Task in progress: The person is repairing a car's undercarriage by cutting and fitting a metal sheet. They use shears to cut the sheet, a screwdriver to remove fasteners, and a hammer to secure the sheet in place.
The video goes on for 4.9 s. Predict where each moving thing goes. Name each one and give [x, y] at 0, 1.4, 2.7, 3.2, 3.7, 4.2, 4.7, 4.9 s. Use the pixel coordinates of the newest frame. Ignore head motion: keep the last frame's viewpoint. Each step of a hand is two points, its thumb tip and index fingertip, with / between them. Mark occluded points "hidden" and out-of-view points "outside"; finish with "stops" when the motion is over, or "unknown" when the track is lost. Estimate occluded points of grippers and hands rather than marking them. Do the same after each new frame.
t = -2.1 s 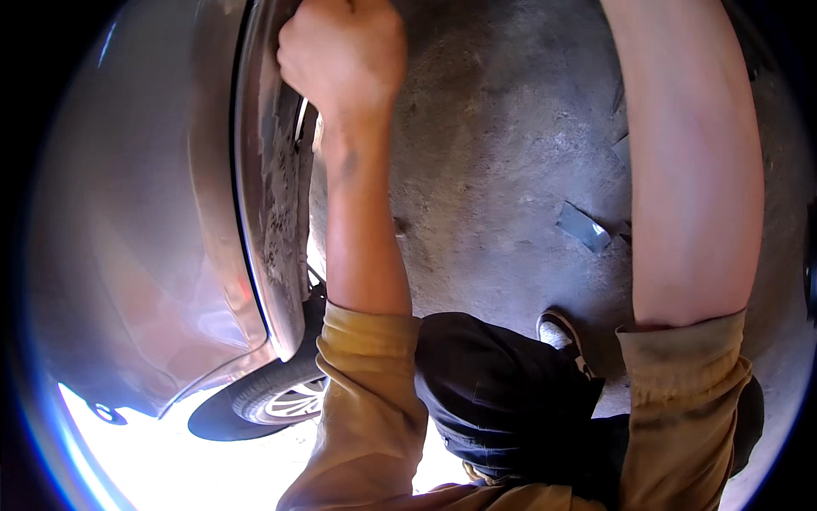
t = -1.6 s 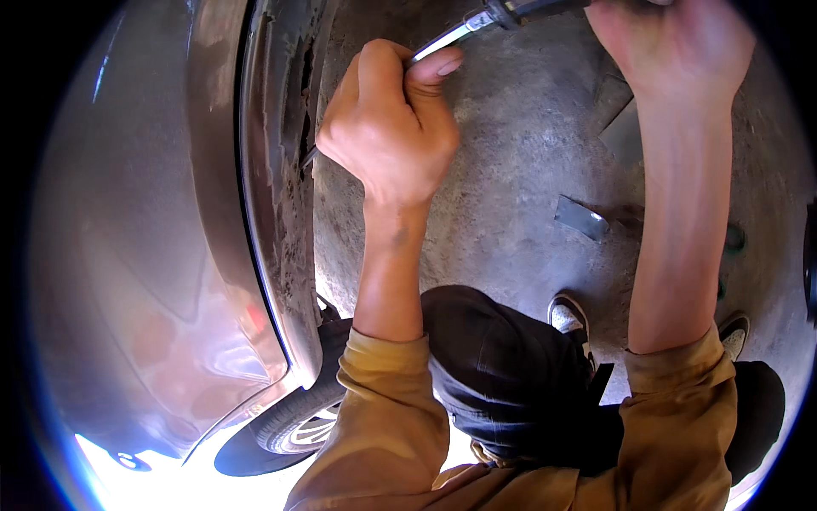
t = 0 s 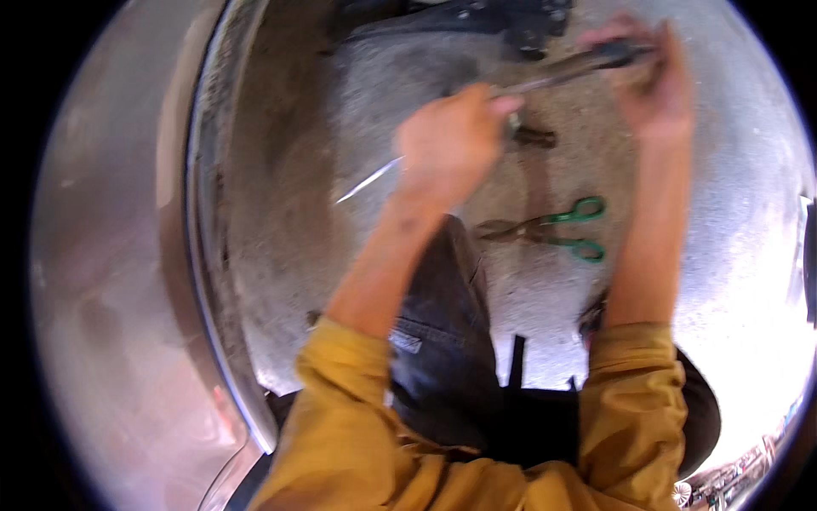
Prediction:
long screwdriver with dark handle: [500, 93] [407, 246] stops
small grey sheet metal patch: hidden [306, 266] [233, 192] [258, 191] [253, 163] [228, 183] [255, 212] [233, 236]
left hand: [510, 99]/[478, 115] [293, 264]/[311, 252] [239, 224]/[262, 192] [273, 214]/[285, 212] [266, 221]/[226, 224] [271, 235]/[223, 233] [282, 241]/[234, 229] [267, 275]/[248, 263]
right hand: [667, 31]/[614, 19] [316, 257]/[316, 248] [260, 185]/[254, 159] [284, 161]/[283, 159] [297, 143]/[306, 130] [267, 179]/[274, 153] [286, 204]/[284, 168] [269, 235]/[268, 200]

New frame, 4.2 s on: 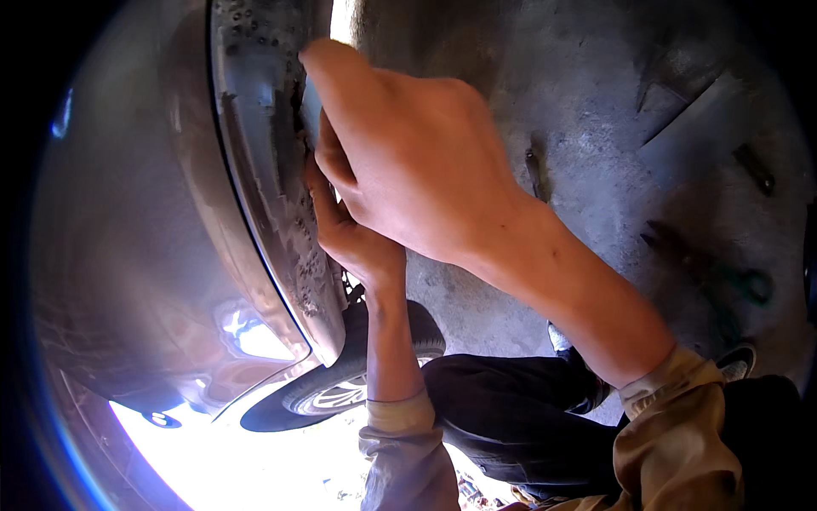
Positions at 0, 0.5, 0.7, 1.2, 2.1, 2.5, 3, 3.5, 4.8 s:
small grey sheet metal patch: [311, 112] [349, 165] [326, 172] [323, 162] [480, 152] [565, 166] [612, 184] stops
steel hammer with dark grip: [734, 149] [734, 149] [734, 149] [734, 149] [734, 149] [719, 120] [711, 7] [626, 182] [627, 176]
larger grey metal sheet: [696, 125] [696, 125] [696, 125] [696, 125] [696, 125] [696, 125] [661, 88] [633, 120] [633, 120]
left hand: [369, 180]/[305, 172] [381, 192]/[319, 169] [356, 227]/[340, 199] [316, 204]/[339, 165] [447, 173]/[475, 184] [574, 170]/[568, 151] [621, 237]/[620, 209] [621, 240]/[617, 213] [625, 207]/[605, 180]
right hand: [346, 140]/[353, 106] [379, 172]/[373, 126] [351, 208]/[348, 169] [328, 159]/[350, 149] [616, 80]/[629, 98] [759, 172]/[758, 125] unknown

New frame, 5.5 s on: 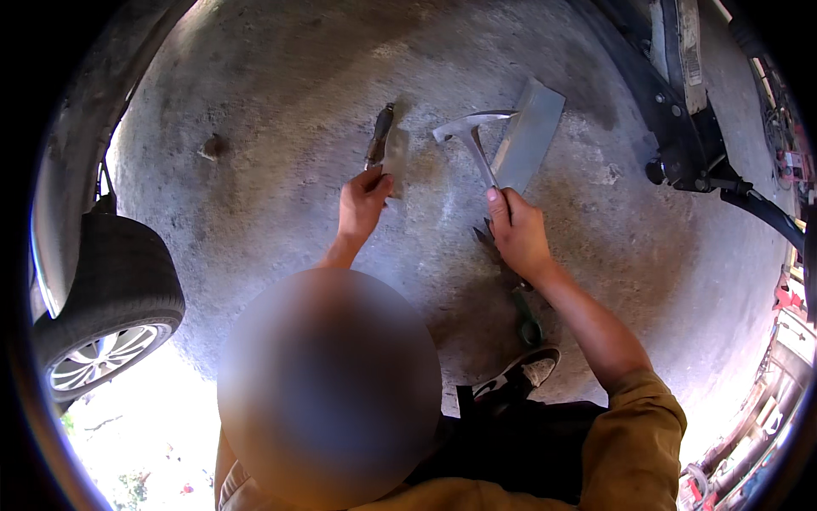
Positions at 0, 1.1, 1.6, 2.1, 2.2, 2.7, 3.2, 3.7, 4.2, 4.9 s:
small grey sheet metal patch: [393, 160] [421, 163] [407, 177] [395, 189] [396, 186] [396, 180] [400, 187] [401, 160] [406, 197] [422, 185]
steel hammer with dark grip: [489, 181] [477, 164] [464, 181] [433, 218] [438, 214] [437, 212] [441, 220] [468, 203] [438, 236] [467, 217]
left hand: [390, 179]/[389, 171] [409, 176]/[403, 160] [412, 216]/[400, 193] [413, 240]/[399, 207] [415, 238]/[401, 205] [411, 230]/[402, 199] [407, 228]/[403, 203] [395, 195]/[389, 185] [407, 241]/[404, 214] [408, 202]/[409, 182]
right hand: [490, 192]/[497, 212] [486, 175]/[504, 191] [468, 194]/[481, 207] [434, 229]/[450, 231] [439, 224]/[455, 229] [435, 216]/[451, 224] [438, 223]/[455, 233] [461, 202]/[465, 218] [433, 242]/[446, 250] [460, 216]/[464, 231]

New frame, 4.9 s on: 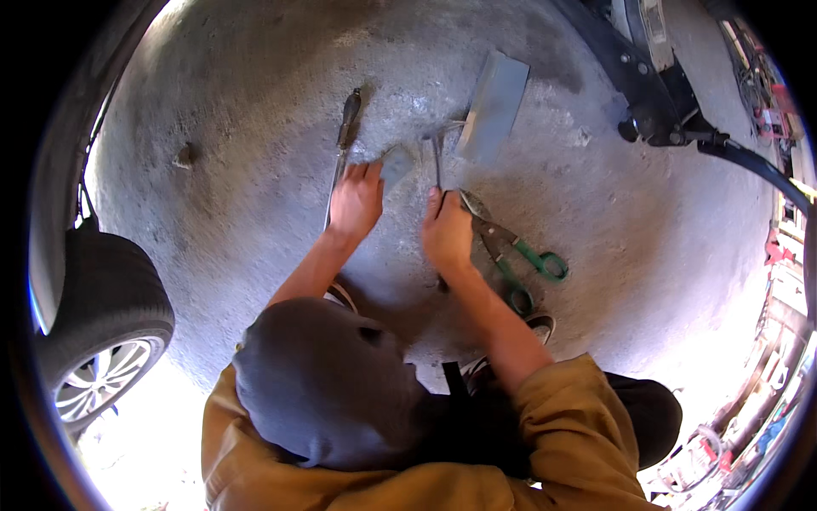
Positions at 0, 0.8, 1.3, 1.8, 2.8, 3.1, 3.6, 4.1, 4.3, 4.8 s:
small grey sheet metal patch: [392, 166] [387, 170] [388, 170] [389, 166] [388, 163] [383, 159] [379, 171] [374, 174] [377, 173] [385, 171]
steel hammer with dark grip: [439, 189] [438, 187] [430, 195] [433, 203] [443, 194] [449, 194] [443, 191] [420, 200] [434, 189] [437, 195]
left hand: [380, 185]/[379, 165] [361, 185]/[345, 183] [402, 214]/[379, 179] [400, 210]/[379, 175] [384, 183]/[374, 158] [380, 176]/[369, 170] [396, 210]/[384, 179] [393, 211]/[384, 181] [373, 191]/[363, 165] [375, 160]/[370, 175]
right hand: [433, 191]/[439, 207] [428, 193]/[435, 204] [419, 201]/[434, 209] [423, 212]/[436, 221] [432, 196]/[442, 209] [438, 202]/[445, 215] [431, 201]/[441, 203] [415, 207]/[429, 217] [426, 194]/[435, 208] [428, 200]/[436, 213]

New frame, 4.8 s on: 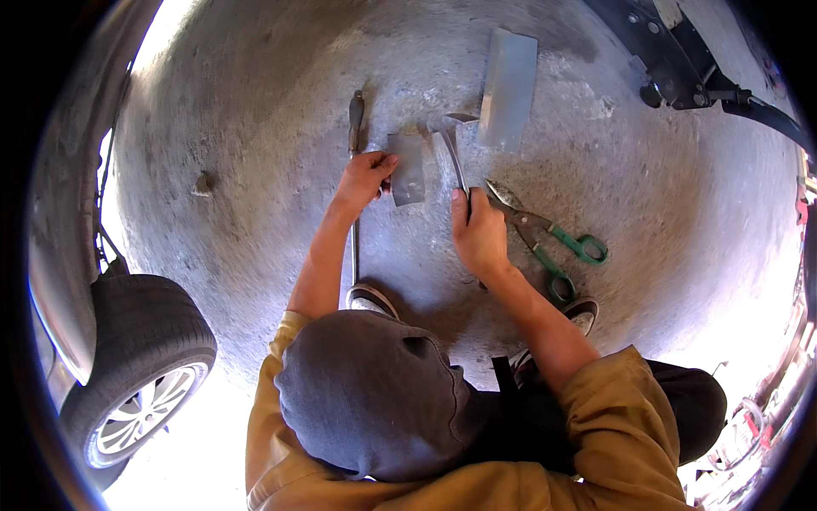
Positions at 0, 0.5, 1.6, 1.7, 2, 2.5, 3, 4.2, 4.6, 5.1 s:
small grey sheet metal patch: [407, 169] [410, 168] [412, 171] [412, 171] [396, 139] [414, 172] [412, 161] [311, 43] outside hidden
steel hammer with dark grip: [463, 188] [443, 222] [472, 201] [471, 201] [475, 182] [443, 197] [431, 186] [620, 168] stops
left hand: [396, 159]/[393, 175] [372, 158]/[364, 172] [397, 162]/[381, 138] [396, 162]/[381, 141] [396, 166]/[389, 157] [434, 226]/[419, 194] [427, 222]/[418, 192] [228, 43]/[257, 31] [123, 46]/[178, 15] [142, 8]/outside
right hand: [455, 195]/[466, 207] [438, 230]/[454, 233] [461, 208]/[473, 221] [463, 207]/[473, 220] [464, 186]/[471, 200] [439, 204]/[456, 210] [429, 190]/[445, 199] [370, 61]/[350, 98] outside unknown

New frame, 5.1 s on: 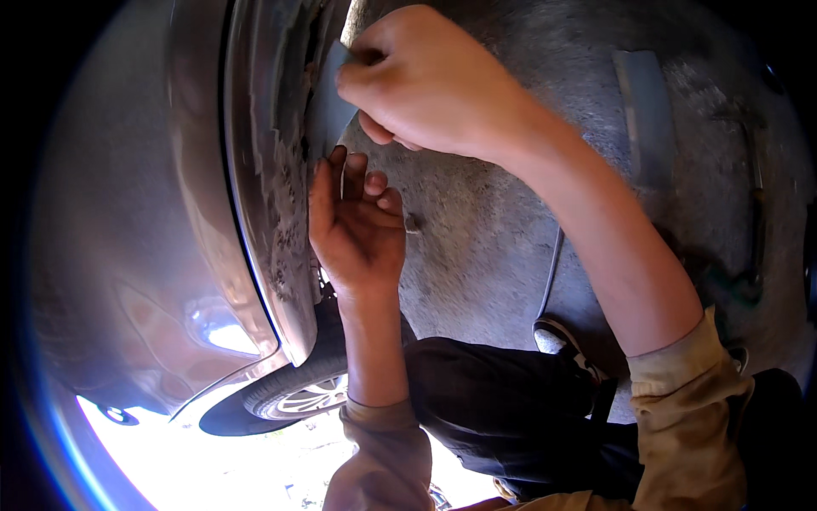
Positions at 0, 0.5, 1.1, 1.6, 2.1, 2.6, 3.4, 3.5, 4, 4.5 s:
small grey sheet metal patch: [331, 102] [345, 89] [400, 28] [357, 34] [382, 29] [376, 29] [372, 35] [385, 32] [322, 35] [387, 30]
left hand: [313, 173]/[337, 157] [333, 164]/[354, 149] [383, 123]/[319, 105] [353, 135]/[313, 113] [358, 134]/[321, 106] [360, 135]/[321, 108] [352, 138]/[318, 111] stops
right hand: [352, 83]/[376, 98] [382, 44]/[402, 62] outside/[481, 25] [457, 60]/[473, 47] outside/[453, 27] outside/[435, 28] outside/[419, 35] outside/[430, 36] [338, 44]/[375, 55] [411, 9]/[423, 49]

